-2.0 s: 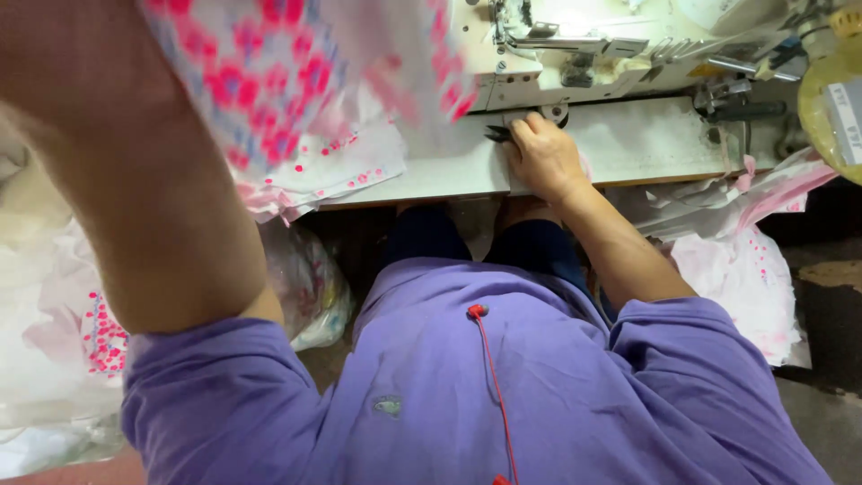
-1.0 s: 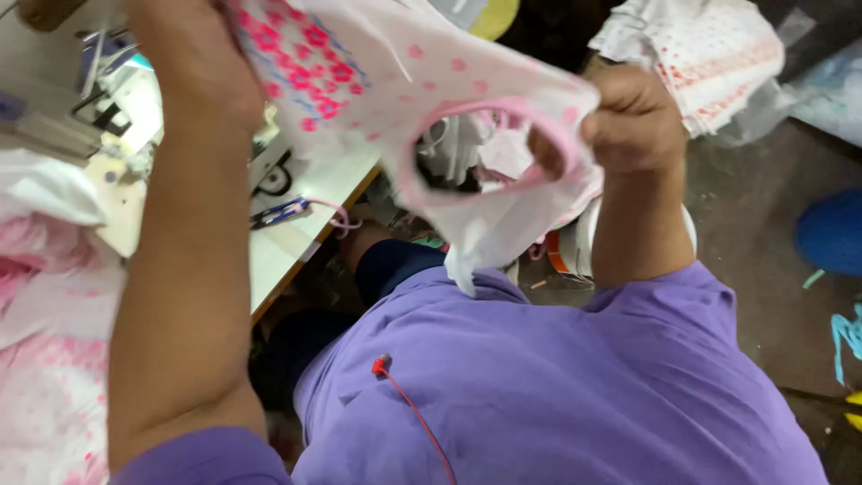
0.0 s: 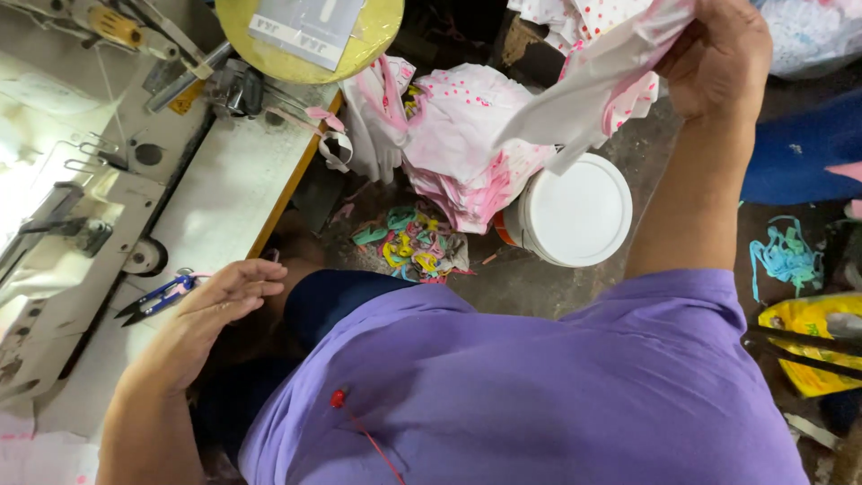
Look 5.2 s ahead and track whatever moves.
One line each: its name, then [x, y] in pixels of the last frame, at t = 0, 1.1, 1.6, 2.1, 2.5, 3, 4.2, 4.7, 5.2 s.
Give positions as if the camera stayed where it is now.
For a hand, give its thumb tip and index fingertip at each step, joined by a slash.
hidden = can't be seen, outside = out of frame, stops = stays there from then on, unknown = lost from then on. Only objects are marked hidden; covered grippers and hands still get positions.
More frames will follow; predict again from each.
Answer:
white and pink floral child's top: [606, 81] [593, 33] [576, 25] hidden hidden hidden hidden hidden hidden
blue thread snips: [159, 298] [159, 298] [159, 298] [159, 298] [108, 305] [183, 217] stops
white and pink floral child's top: outside outside outside outside outside outside [36, 431] [70, 413] outside
left hand: [256, 302]/[277, 271] [209, 338]/[229, 307] unknown
right hand: outside/[711, 24] [598, 60]/[602, 66] [430, 249]/[426, 244] [282, 287]/[273, 287] [89, 330]/[78, 333] outside outside [6, 331]/[30, 335] [20, 311]/[33, 321]

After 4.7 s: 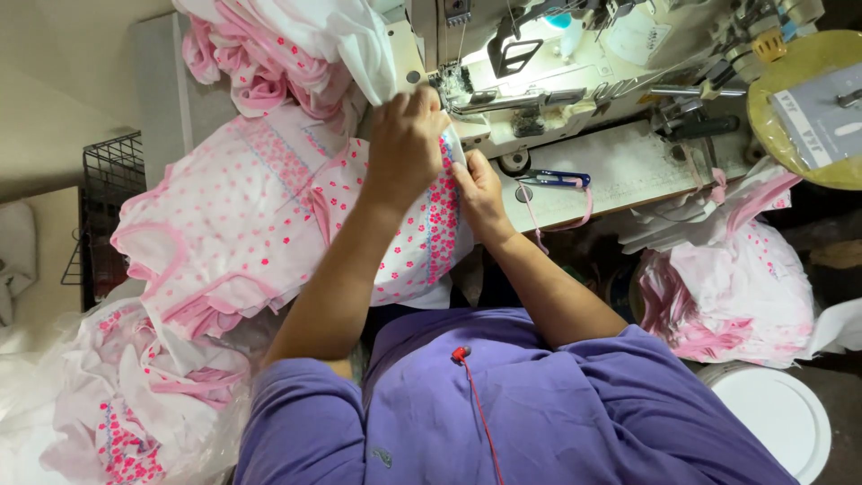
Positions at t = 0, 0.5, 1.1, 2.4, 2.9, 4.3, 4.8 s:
white and pink floral child's top: [411, 229] [377, 194] [423, 200] [409, 156] [427, 164] [430, 168] [428, 177]
left hand: [437, 128]/[441, 131] [465, 142]/[449, 108] [438, 124]/[428, 84] [399, 207]/[420, 180] [400, 217]/[405, 196] [400, 229]/[376, 158] [386, 246]/[383, 180]
right hand: [457, 162]/[459, 174] [471, 158]/[466, 168] [458, 159]/[465, 173] [467, 157]/[465, 167] [486, 190]/[496, 169] [491, 182]/[494, 168] [501, 184]/[488, 182]

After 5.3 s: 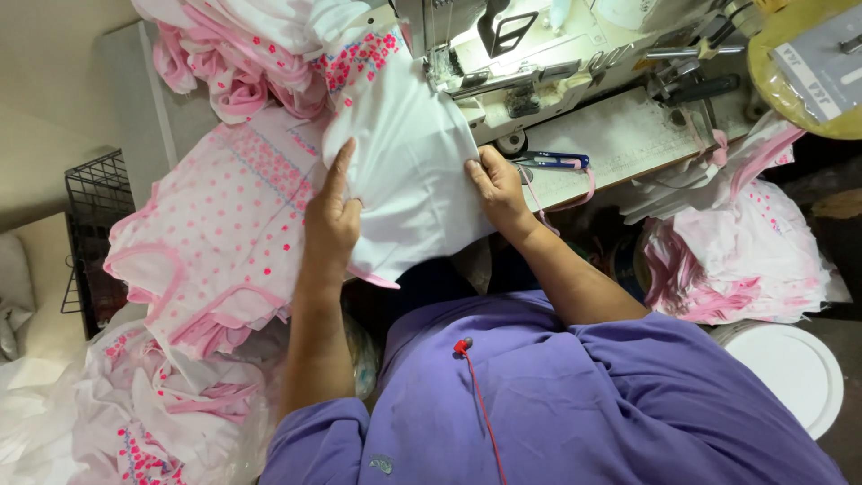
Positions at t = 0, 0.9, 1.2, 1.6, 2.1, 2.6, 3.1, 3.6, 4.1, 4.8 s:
white and pink floral child's top: [401, 148] [340, 110] [319, 107] stops
white and pink floral child's top: [222, 216] [222, 216] [222, 216] [222, 216] [207, 234] [352, 273] [388, 222] [412, 219] [356, 195] [420, 196]
left hand: [350, 206]/[352, 141] [437, 138]/[446, 112] [394, 189]/[412, 183] [297, 173]/[298, 174] [297, 231]/[277, 216] [256, 259]/[247, 264] [415, 124]/[426, 103] [429, 109]/[437, 106] [451, 131]/[429, 91] [378, 295]/[392, 284]
right hand: [471, 162]/[468, 170] [465, 149]/[463, 162] [549, 143]/[546, 155] [498, 168]/[494, 173] [298, 212]/[288, 202] [422, 183]/[429, 191] [449, 141]/[457, 120] [454, 143]/[451, 152] [460, 137]/[453, 151] [474, 140]/[470, 138]

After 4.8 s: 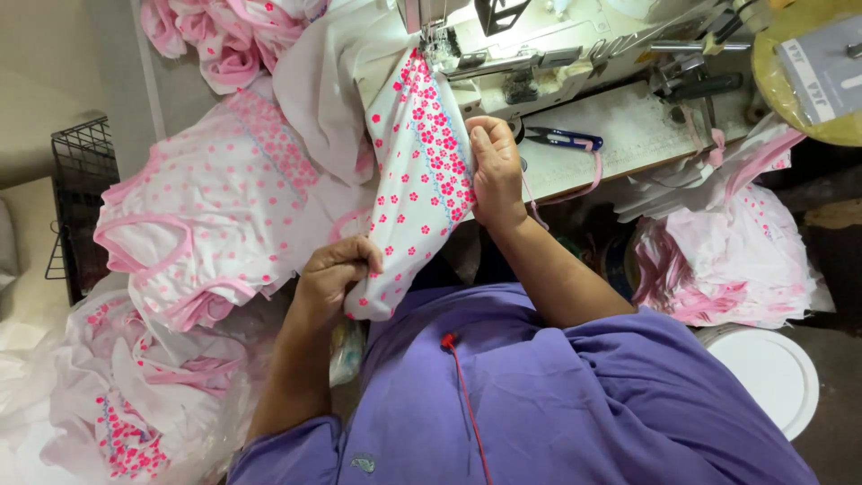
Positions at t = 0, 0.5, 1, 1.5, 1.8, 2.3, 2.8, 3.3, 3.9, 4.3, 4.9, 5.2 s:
white and pink floral child's top: [415, 182] [405, 175] [408, 172] [404, 156] [392, 150] [409, 169] [399, 145] [408, 179] [403, 154] [408, 175] [400, 133] [399, 133]
left hand: [366, 280]/[381, 269] [359, 247]/[368, 225] [339, 256]/[342, 237] [348, 235]/[362, 224] [341, 179]/[328, 134] [376, 246]/[395, 225] [347, 212]/[370, 193] [322, 236]/[335, 217] [333, 235]/[349, 219] [414, 84]/[416, 42] [385, 173]/[387, 159] [363, 194]/[376, 172]
right hand: [473, 127]/[469, 125] [456, 157]/[454, 166] [457, 151]/[456, 157] [461, 151]/[459, 158] [452, 124]/[451, 135] [457, 149]/[455, 156] [458, 131]/[457, 138] [461, 160]/[464, 165] [479, 142]/[482, 133] [453, 151]/[458, 166] [457, 156]/[459, 169] [459, 146]/[456, 155]

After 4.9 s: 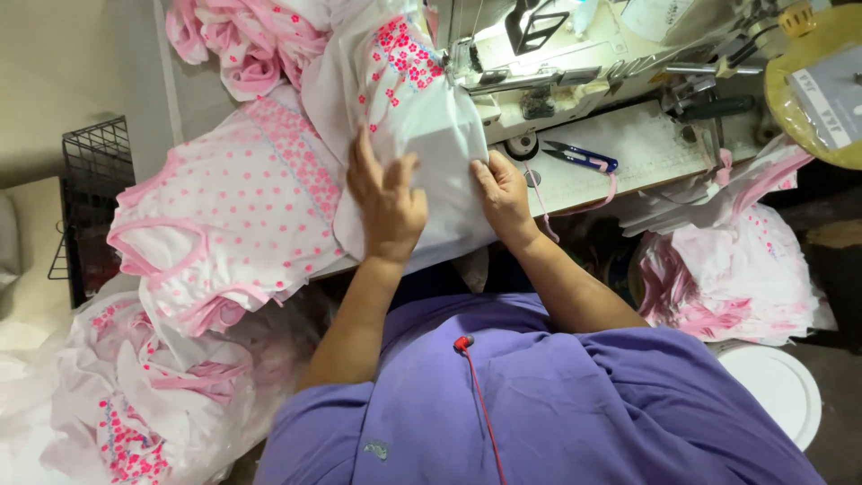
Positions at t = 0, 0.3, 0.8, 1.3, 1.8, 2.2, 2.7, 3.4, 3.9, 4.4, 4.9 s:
blue thread snips: [580, 156] [580, 156] [580, 156] [580, 156] [587, 157] [637, 144] [674, 127] stops
white and pink floral child's top: [424, 135] [424, 135] [424, 98] [373, 71] [393, 71] [348, 44] [358, 44] [376, 43] stops
white and pink floral child's top: [229, 209] [229, 209] [229, 209] [229, 209] [229, 209] [229, 209] [229, 209] [230, 222] [391, 210] [409, 206] [422, 211]
left hand: [406, 175]/[410, 161] [383, 194]/[396, 173] [388, 109]/[400, 82] [465, 130]/[473, 104] [356, 97]/[348, 49] [309, 97]/[277, 73] [359, 238]/[355, 233] [253, 279]/[250, 261] [348, 146]/[350, 114] [427, 118]/[447, 104] [426, 105]/[446, 102]
right hand: [476, 160]/[478, 173] [478, 150]/[475, 159] [471, 136]/[479, 156] [473, 135]/[478, 156] [590, 172]/[595, 146] [665, 137]/[649, 133] [551, 176]/[540, 163] [378, 203]/[369, 197] [448, 130]/[446, 118] [477, 134]/[478, 133] [468, 137]/[471, 143]

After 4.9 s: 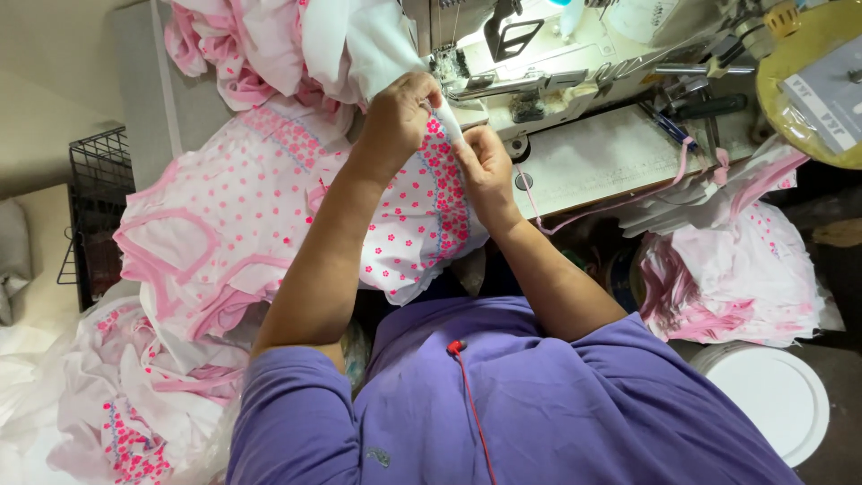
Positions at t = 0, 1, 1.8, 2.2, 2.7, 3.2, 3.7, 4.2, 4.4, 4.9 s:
white and pink floral child's top: [411, 216] [369, 191] [417, 184] [421, 165] [412, 162] [414, 162] [416, 158] [401, 137] [395, 121] [372, 78]
left hand: [415, 111]/[434, 108] [464, 141]/[446, 94] [428, 97]/[408, 54] [420, 123]/[410, 89] [390, 233]/[403, 211] [390, 240]/[418, 210] [378, 195]/[400, 154] [351, 118]/[369, 82] [340, 87]/[359, 52] [460, 146]/[463, 116]
right hand: [458, 141]/[462, 148] [463, 153]/[460, 168] [456, 151]/[470, 167] [459, 151]/[467, 168] [458, 158]/[458, 168] [464, 154]/[463, 167] [465, 148]/[463, 160] stops

